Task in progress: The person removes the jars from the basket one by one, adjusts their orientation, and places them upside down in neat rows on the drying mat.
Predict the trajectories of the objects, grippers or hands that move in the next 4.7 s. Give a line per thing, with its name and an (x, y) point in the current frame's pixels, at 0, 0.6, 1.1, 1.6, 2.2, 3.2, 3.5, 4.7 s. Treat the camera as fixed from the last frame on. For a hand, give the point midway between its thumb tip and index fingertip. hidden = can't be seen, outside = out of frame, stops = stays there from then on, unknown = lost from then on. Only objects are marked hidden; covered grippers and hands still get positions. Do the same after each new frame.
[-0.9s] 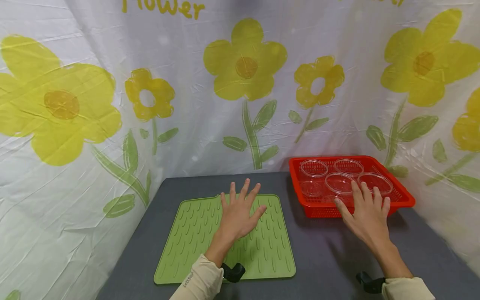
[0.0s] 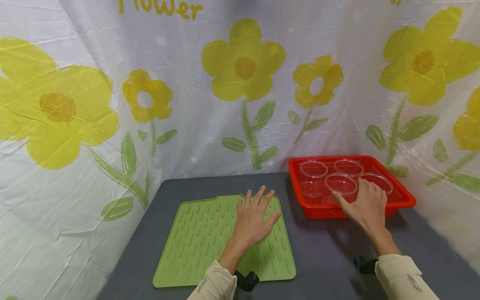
clear plastic jar: (339, 193) (339, 193) (339, 193) (339, 193) (337, 192) (337, 184) (337, 179) (304, 208)
left hand: (272, 201) (285, 207) (289, 212) (291, 215) (290, 215) (285, 210) (284, 207) (291, 204)
right hand: (342, 186) (340, 181) (337, 181) (336, 182) (336, 183) (333, 170) (333, 167) (296, 197)

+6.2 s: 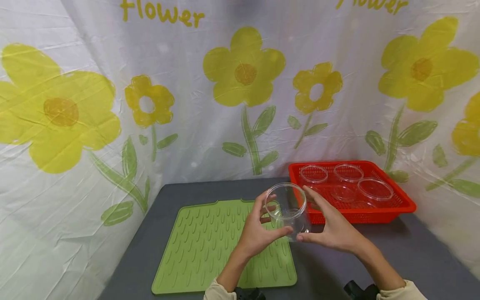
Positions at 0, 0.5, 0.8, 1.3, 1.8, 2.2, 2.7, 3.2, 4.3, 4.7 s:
clear plastic jar: (288, 212) (285, 211) (287, 213) (286, 218) (286, 223) (286, 222) (285, 223) (289, 219) (283, 217) (282, 223)
left hand: (277, 207) (272, 207) (273, 208) (270, 207) (282, 213) (281, 214) (274, 212) (268, 208) (267, 214) (278, 225)
right hand: (294, 210) (287, 213) (286, 213) (285, 220) (284, 227) (285, 226) (290, 222) (300, 214) (293, 212) (285, 218)

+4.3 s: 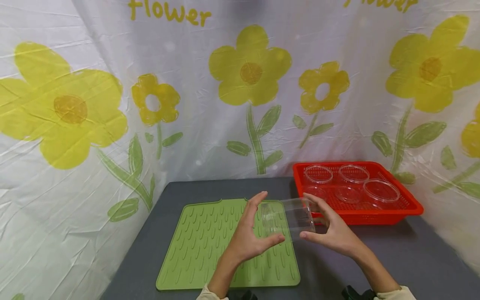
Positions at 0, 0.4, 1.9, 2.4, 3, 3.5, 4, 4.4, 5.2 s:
clear plastic jar: (287, 217) (286, 222) (281, 214) (282, 219) (279, 220) (269, 221) (247, 213) (231, 211) (208, 213)
left hand: (271, 213) (281, 224) (270, 217) (258, 216) (211, 214) (193, 233) (192, 240) stops
right hand: (297, 212) (289, 218) (283, 209) (283, 212) (281, 212) (267, 213) (248, 205) (229, 202) (208, 202)

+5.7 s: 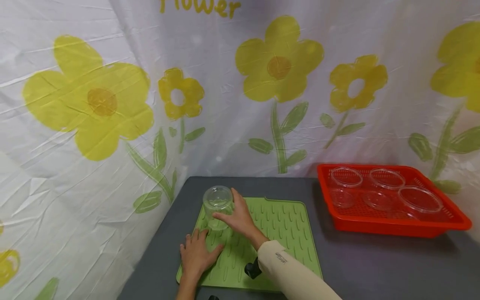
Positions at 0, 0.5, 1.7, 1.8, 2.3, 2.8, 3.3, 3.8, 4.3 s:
right hand: (219, 200) (216, 197) (235, 200) (239, 200) (251, 201) (268, 204) (293, 208) (325, 202) (344, 204)

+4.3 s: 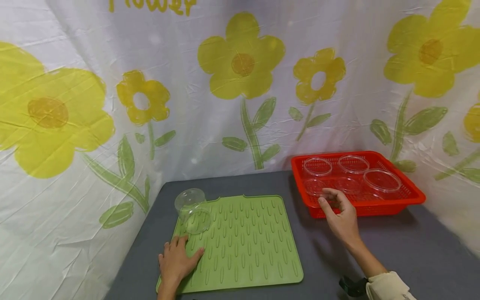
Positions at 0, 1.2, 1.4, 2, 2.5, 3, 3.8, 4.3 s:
clear plastic jar: (378, 189) (378, 189) (378, 189) (378, 189) (378, 189) (378, 188) (384, 182) (385, 179)
right hand: (315, 194) (368, 188) (378, 183) (381, 177) (380, 183) (378, 184) (386, 170) (388, 168)

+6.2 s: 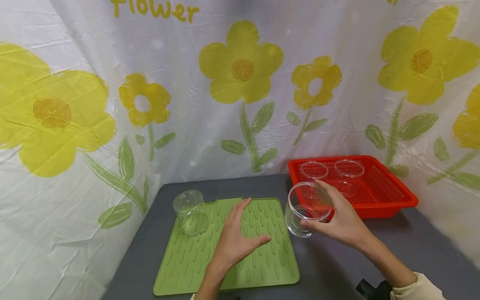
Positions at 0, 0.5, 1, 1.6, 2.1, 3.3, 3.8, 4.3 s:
clear plastic jar: (307, 209) (287, 222) (281, 228) (272, 225) (277, 227) (274, 240) (274, 244) (271, 241)
left hand: (256, 216) (278, 224) (275, 225) (263, 218) (264, 221) (273, 230) (270, 233) (261, 229)
right hand: (302, 201) (282, 214) (275, 221) (282, 224) (280, 227) (275, 243) (275, 245) (283, 239)

